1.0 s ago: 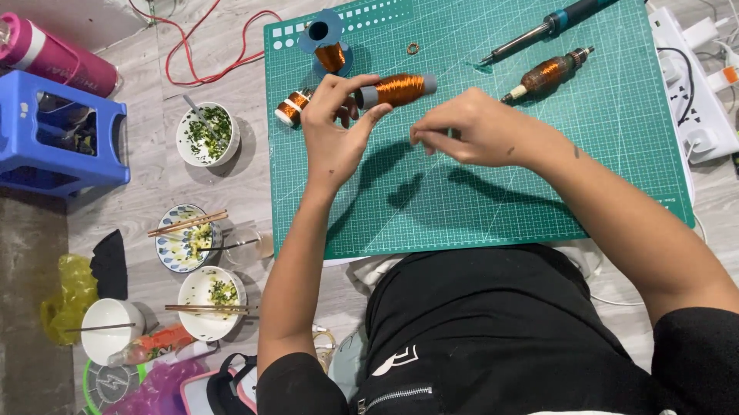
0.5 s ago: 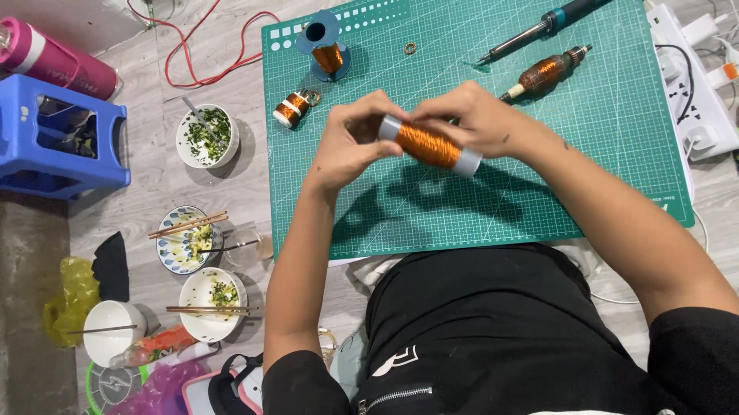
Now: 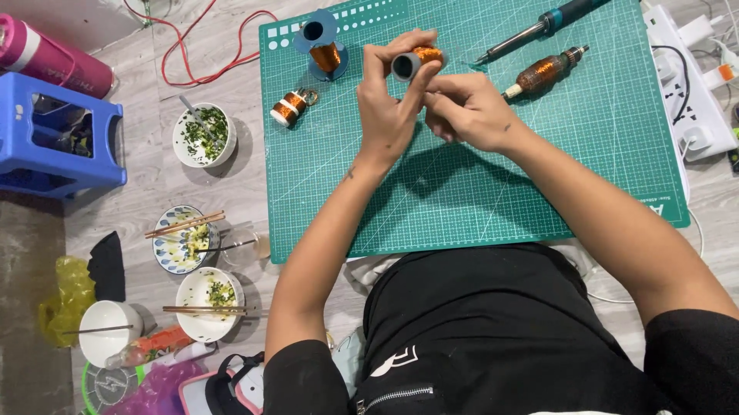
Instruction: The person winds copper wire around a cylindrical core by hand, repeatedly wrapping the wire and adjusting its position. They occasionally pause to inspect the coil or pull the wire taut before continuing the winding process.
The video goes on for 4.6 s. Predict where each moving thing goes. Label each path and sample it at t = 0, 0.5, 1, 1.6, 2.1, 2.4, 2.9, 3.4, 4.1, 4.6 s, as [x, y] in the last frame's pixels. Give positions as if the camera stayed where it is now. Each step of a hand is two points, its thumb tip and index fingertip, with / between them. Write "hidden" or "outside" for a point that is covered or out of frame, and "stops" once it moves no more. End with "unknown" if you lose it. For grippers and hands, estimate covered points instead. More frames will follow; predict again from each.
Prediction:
gray tube wound with copper wire: [420, 60] [407, 101] [402, 104] [399, 104] [401, 105] [400, 103] [415, 114] [377, 92] [370, 95] [371, 95]
left hand: [439, 68]/[418, 49] [423, 81]/[428, 94] [424, 95]/[423, 96] [420, 93]/[417, 93] [420, 99]/[417, 97] [423, 101]/[420, 97] [445, 119]/[432, 100] [391, 74]/[386, 81] [376, 71]/[373, 76] [381, 72]/[379, 75]
right hand: [429, 99]/[416, 109] [435, 105]/[440, 125] [453, 85]/[437, 90] [447, 93]/[438, 74] [438, 92]/[440, 89] [439, 97]/[440, 91] [438, 91]/[437, 88] [440, 99]/[426, 76] [431, 105]/[424, 69] [441, 89]/[440, 95]

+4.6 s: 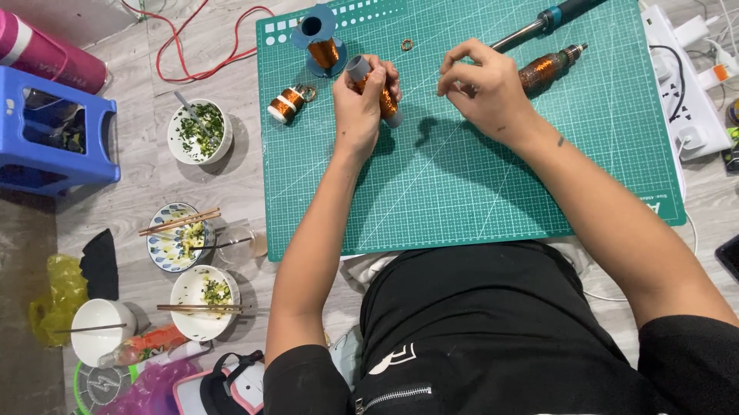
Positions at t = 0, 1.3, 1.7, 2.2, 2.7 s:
gray tube wound with copper wire: [375, 91] [408, 102] [409, 97] [403, 92] [407, 99]
left hand: [385, 67]/[383, 71] [431, 106]/[423, 107] [429, 99]/[426, 101] [423, 96]/[420, 94] [425, 102]/[418, 103]
right hand: [445, 86]/[445, 92] [432, 110]/[430, 89] [434, 105]/[435, 80] [434, 95]/[422, 83] [433, 106]/[425, 80]

